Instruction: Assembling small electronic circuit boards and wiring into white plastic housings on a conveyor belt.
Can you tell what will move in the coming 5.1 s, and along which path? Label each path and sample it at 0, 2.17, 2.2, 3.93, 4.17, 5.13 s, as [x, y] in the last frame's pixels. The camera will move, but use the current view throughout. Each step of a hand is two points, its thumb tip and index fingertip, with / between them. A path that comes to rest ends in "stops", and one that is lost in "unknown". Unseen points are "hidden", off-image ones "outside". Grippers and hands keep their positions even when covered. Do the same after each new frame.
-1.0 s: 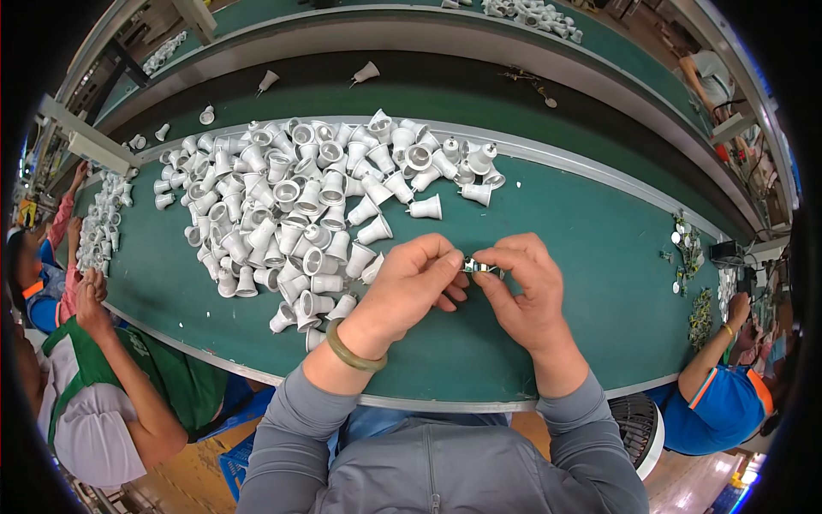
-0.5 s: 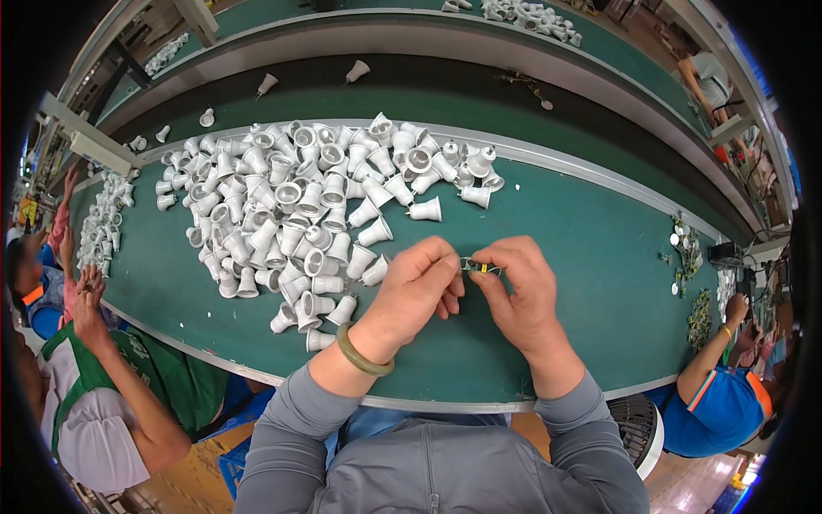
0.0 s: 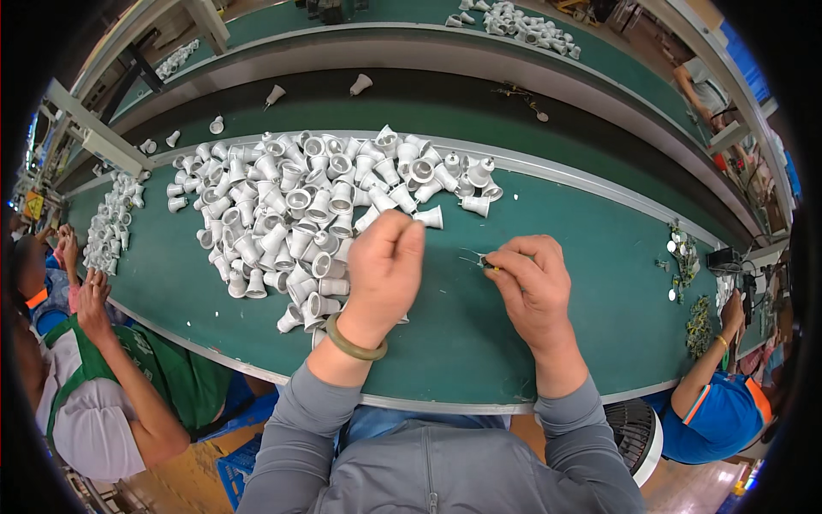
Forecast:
small circuit board with wires and LED disc: [485, 262] [481, 281] [480, 281] hidden hidden hidden
white plastic lamp housing: [430, 218] [477, 281] [477, 281] [476, 291] [475, 287] [458, 266]
left hand: [412, 226]/[414, 239] [459, 292]/[475, 254] [459, 292]/[475, 255] [455, 297]/[478, 263] [457, 296]/[477, 263] [457, 279]/[470, 249]
right hand: [491, 271]/[495, 259] [497, 288]/[491, 284] [496, 289]/[490, 284] unknown

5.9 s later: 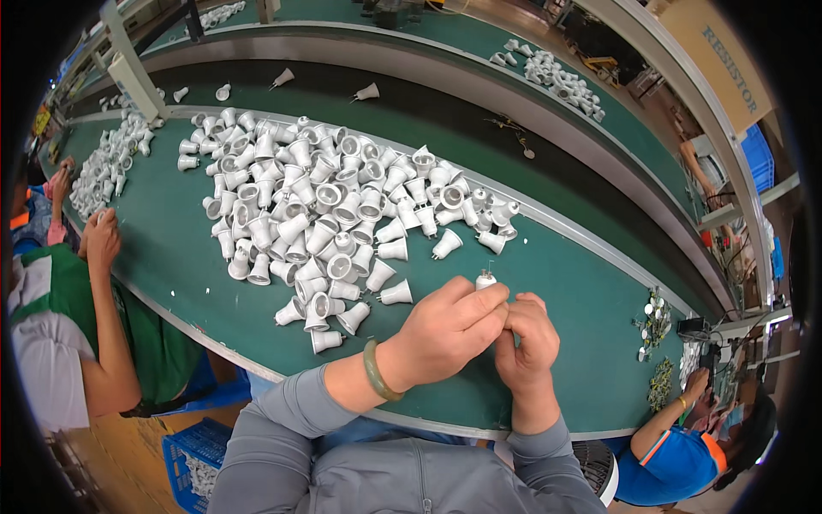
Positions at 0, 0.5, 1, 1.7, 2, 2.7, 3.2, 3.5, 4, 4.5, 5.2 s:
small circuit board with wires and LED disc: hidden hidden [489, 311] [501, 313] [502, 310] [516, 308] [495, 311] [511, 314] [493, 314] [505, 311] [507, 300]
white plastic lamp housing: [485, 284] [485, 285] [449, 246] hidden hidden [449, 243] [447, 255] [445, 262] [475, 279] [474, 289] [473, 302]
left hand: [486, 321]/[503, 308] [487, 321]/[498, 312] [446, 258]/[461, 240] [475, 293]/[474, 300] [464, 281]/[469, 280] [445, 283]/[451, 276] [478, 304]/[484, 305] [439, 253]/[445, 264] [470, 297]/[477, 306] [484, 310]/[487, 311] [474, 283]/[490, 285]
right hand: [490, 318]/[496, 319] [491, 318]/[497, 318] [500, 338]/[503, 326] [484, 323]/[493, 306] [494, 313]/[502, 304] [504, 313]/[509, 307] [492, 318]/[498, 311] [504, 318]/[509, 310] [491, 321]/[503, 315] [502, 319]/[516, 309] [513, 306]/[515, 293]

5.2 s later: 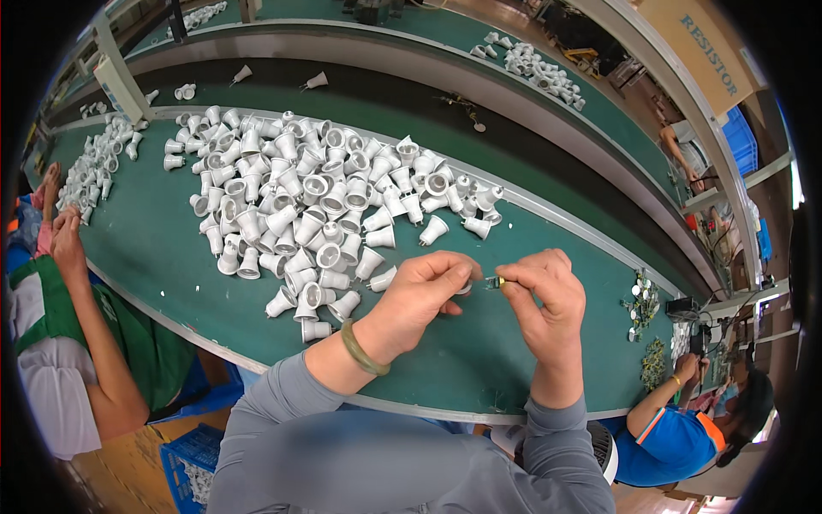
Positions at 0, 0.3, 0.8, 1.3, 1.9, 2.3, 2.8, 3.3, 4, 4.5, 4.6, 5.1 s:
small circuit board with wires and LED disc: [496, 281] [497, 274] [478, 274] [469, 281] [468, 282] [468, 283] [467, 285] [465, 289] hidden hidden hidden hidden
left hand: [463, 267]/[478, 269] [458, 261]/[478, 267] [454, 258]/[479, 266] [448, 258]/[473, 266] unknown
right hand: [502, 287]/[504, 273] [504, 279]/[507, 269] [489, 278]/[492, 276] [478, 283]/[481, 283] [479, 284]/[482, 284] [480, 283]/[481, 284] [479, 286]/[480, 284] [477, 291]/[479, 288] [475, 294]/[476, 290] [478, 292]/[477, 292] stops

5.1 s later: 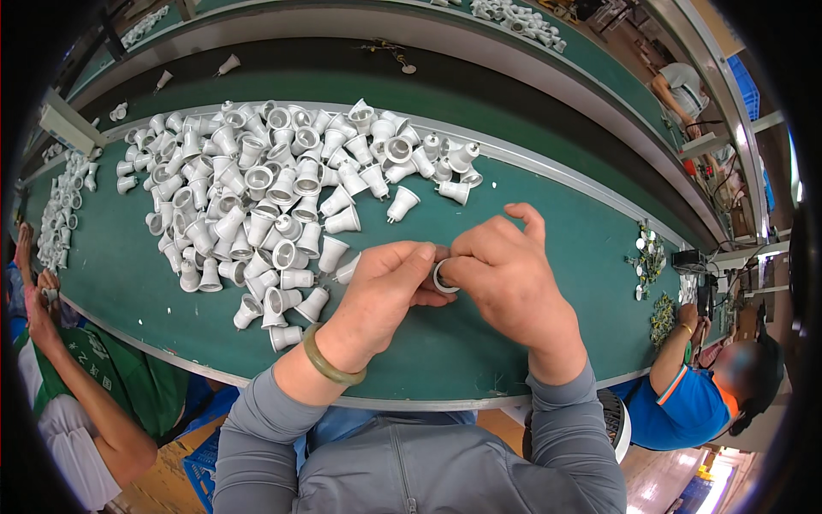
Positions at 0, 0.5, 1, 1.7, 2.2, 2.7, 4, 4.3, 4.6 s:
white plastic lamp housing: [444, 275] [438, 271] [409, 237] [406, 230] [422, 248] [424, 241] hidden [401, 52] [401, 52]
small circuit board with wires and LED disc: [399, 57] [399, 57] [399, 57] [399, 57] [399, 57] [394, 62] [488, 187] [478, 213] [451, 239]
left hand: [426, 245]/[453, 256] [421, 241]/[446, 253] [427, 273]/[453, 258] [416, 261]/[434, 250] [433, 249]/[438, 230] [428, 239]/[439, 224] [442, 115]/[440, 99] [480, 178]/[485, 168] [440, 243]/[445, 233]
right hand: [464, 274]/[462, 278] [453, 272]/[452, 277] [464, 272]/[460, 273] [443, 268]/[447, 264] [473, 210]/[483, 200] [396, 77]/[405, 69] [494, 209]/[493, 207] [482, 213]/[484, 206] [467, 238]/[470, 233]

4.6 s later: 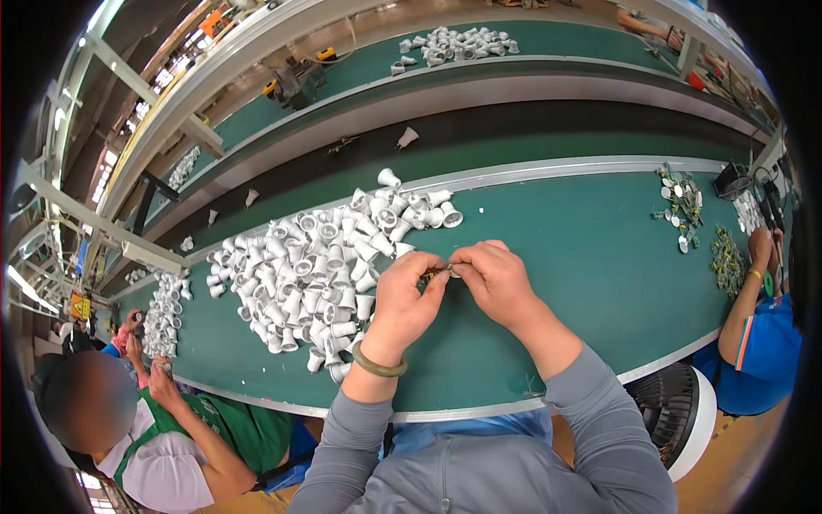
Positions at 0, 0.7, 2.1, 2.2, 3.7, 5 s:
small circuit board with wires and LED disc: [437, 270] [456, 279] [436, 276] [435, 275] [433, 273] [448, 285]
white plastic lamp housing: [414, 254] [414, 254] [414, 254] [414, 254] [429, 276] [448, 293]
left hand: [440, 276]/[441, 267] [455, 289]/[456, 282] [406, 270]/[415, 281] [394, 266]/[405, 275] [432, 287]/[421, 254] [439, 313]/[444, 258]
right hand: [458, 265]/[457, 260] [462, 274]/[457, 276] [459, 289]/[456, 275] [460, 287]/[458, 273] [474, 286]/[474, 277] [463, 297]/[464, 297]

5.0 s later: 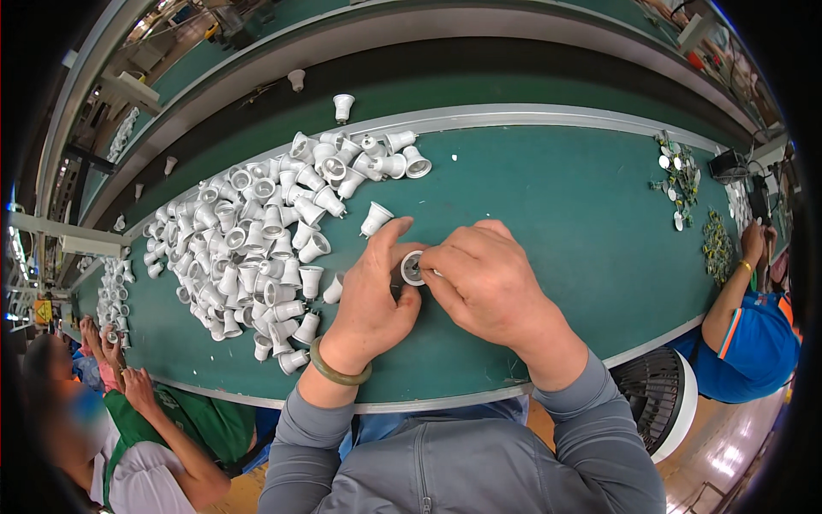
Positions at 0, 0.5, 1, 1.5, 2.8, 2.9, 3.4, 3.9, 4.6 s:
white plastic lamp housing: [414, 267] [415, 272] [416, 272] [415, 273] [398, 277] [400, 273] [399, 260] [382, 252] [425, 257]
left hand: [402, 286]/[407, 220] [402, 292]/[409, 225] [403, 288]/[413, 227] [400, 293]/[411, 227] [399, 288]/[410, 255] [399, 287]/[410, 259] [403, 272]/[409, 233] [401, 285]/[411, 269] [429, 273]/[434, 235]
right hand: [433, 271]/[435, 272] [436, 275]/[436, 275] [437, 274]/[433, 270] [436, 274]/[432, 269] [412, 281]/[411, 277] [416, 280]/[415, 277] [422, 279]/[407, 265] [426, 287]/[420, 287] [435, 255]/[435, 244]

